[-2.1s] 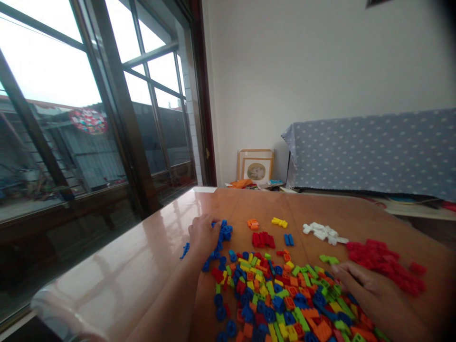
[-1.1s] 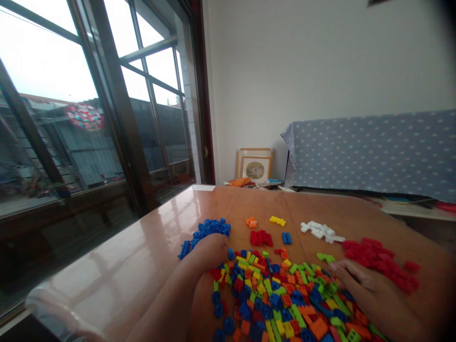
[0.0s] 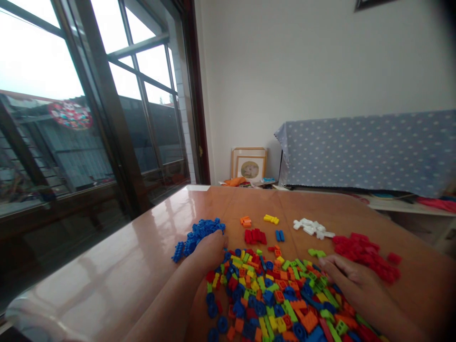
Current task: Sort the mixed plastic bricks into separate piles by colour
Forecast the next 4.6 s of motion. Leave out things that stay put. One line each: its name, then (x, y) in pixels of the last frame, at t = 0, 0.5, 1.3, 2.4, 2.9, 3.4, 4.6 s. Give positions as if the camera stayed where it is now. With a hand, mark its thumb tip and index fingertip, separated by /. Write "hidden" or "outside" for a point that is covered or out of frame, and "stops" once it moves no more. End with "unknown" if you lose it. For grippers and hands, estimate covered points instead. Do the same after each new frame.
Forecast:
pile of mixed coloured bricks: (276, 297) (276, 297) (276, 297) (276, 297) (288, 330) (292, 334) (283, 321)
right hand: (322, 263)/(329, 278) (322, 265)/(326, 279) (322, 263)/(329, 280) (328, 270)/(318, 262) (332, 310)/(321, 271) outside/(319, 325) outside/(283, 309)

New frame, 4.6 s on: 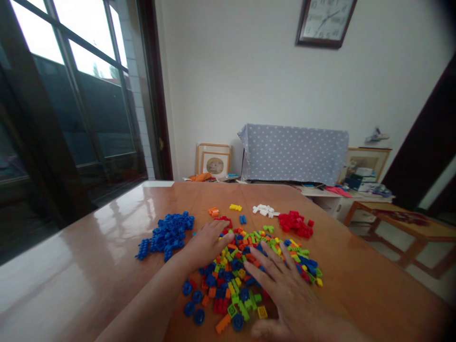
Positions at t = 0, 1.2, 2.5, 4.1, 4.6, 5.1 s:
left hand: (232, 237)/(232, 224) (213, 225)/(213, 230) (209, 228)/(211, 231) (231, 253)/(238, 246) (228, 244)/(235, 243) (238, 262)/(242, 250)
right hand: (259, 333)/(247, 267) (221, 323)/(214, 265) (206, 262)/(208, 256) (307, 217)/(306, 215) (287, 223)/(286, 226) (268, 269)/(259, 248)

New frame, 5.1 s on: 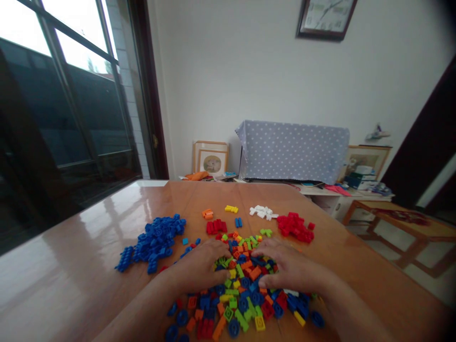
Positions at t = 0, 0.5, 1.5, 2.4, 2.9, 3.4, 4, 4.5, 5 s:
small red brick: hidden hidden hidden (246, 257) (213, 227) (210, 224) stops
left hand: (229, 277)/(235, 261) (225, 268)/(236, 267) (226, 268)/(238, 269) (248, 282)/(252, 257) (218, 234)/(220, 223) (209, 230)/(210, 225) (208, 236)/(211, 219) (210, 234)/(213, 224) (211, 234)/(215, 222)
right hand: (264, 285)/(254, 258) (270, 258)/(266, 257) (272, 273)/(272, 269) (249, 260)/(248, 260) (262, 239)/(259, 234) (272, 233)/(269, 236) (278, 230)/(274, 235) stops

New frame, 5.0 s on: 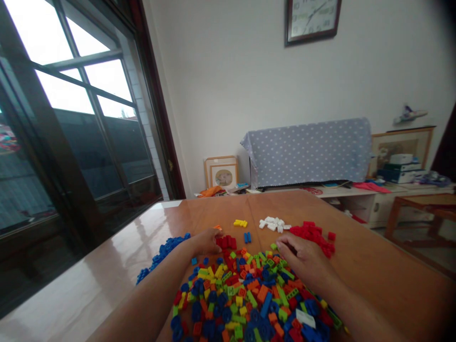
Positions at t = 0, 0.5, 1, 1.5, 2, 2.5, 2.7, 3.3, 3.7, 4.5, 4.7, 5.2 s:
left hand: (219, 252)/(223, 239) (222, 251)/(224, 243) (223, 250)/(225, 240) (225, 247)/(225, 235) (222, 257)/(224, 257) (226, 262)/(224, 256) (221, 248)/(219, 246) (217, 247)/(219, 244) (215, 246)/(219, 244) (218, 246)/(225, 239) (219, 250)/(222, 250) (226, 259)/(227, 259)
right hand: (281, 246)/(280, 253) (280, 245)/(279, 252) (280, 244)/(280, 253) (280, 244)/(281, 253) (276, 249)/(277, 258) (274, 251)/(276, 259) (273, 252)/(274, 260) stops

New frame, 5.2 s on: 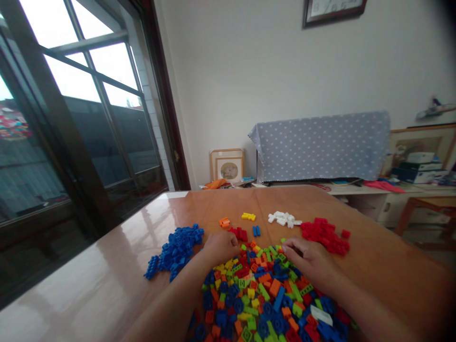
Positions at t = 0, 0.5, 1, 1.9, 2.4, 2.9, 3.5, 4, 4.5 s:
left hand: (236, 250)/(236, 250) (221, 236)/(222, 240) (219, 237)/(222, 238) (241, 248)/(244, 246) (245, 255)/(249, 250) (259, 254)/(258, 248) (234, 229)/(232, 231) (230, 237)/(231, 242) (252, 273)/(252, 274)
right hand: (285, 248)/(285, 256) (284, 248)/(285, 256) (284, 248)/(286, 258) (292, 247)/(286, 246) (284, 252)/(279, 253) (266, 262)/(265, 263) (290, 270)/(287, 271) (285, 279)/(284, 278) (290, 267)/(290, 269)

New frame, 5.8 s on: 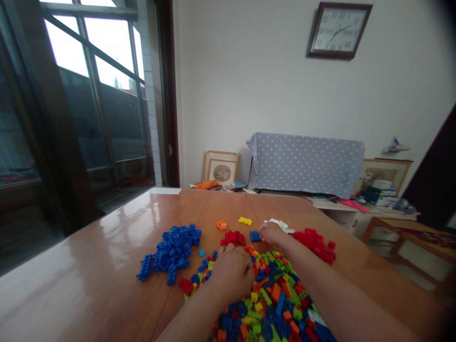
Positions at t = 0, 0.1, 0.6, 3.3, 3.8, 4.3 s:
left hand: (249, 269)/(248, 275) (249, 270)/(249, 276) (253, 281)/(255, 280) (232, 244)/(236, 245) stops
right hand: (254, 231)/(255, 228) (255, 234)/(257, 233) (278, 274)/(272, 275) (255, 234)/(257, 233) (256, 230)/(257, 227) (256, 229)/(258, 228)

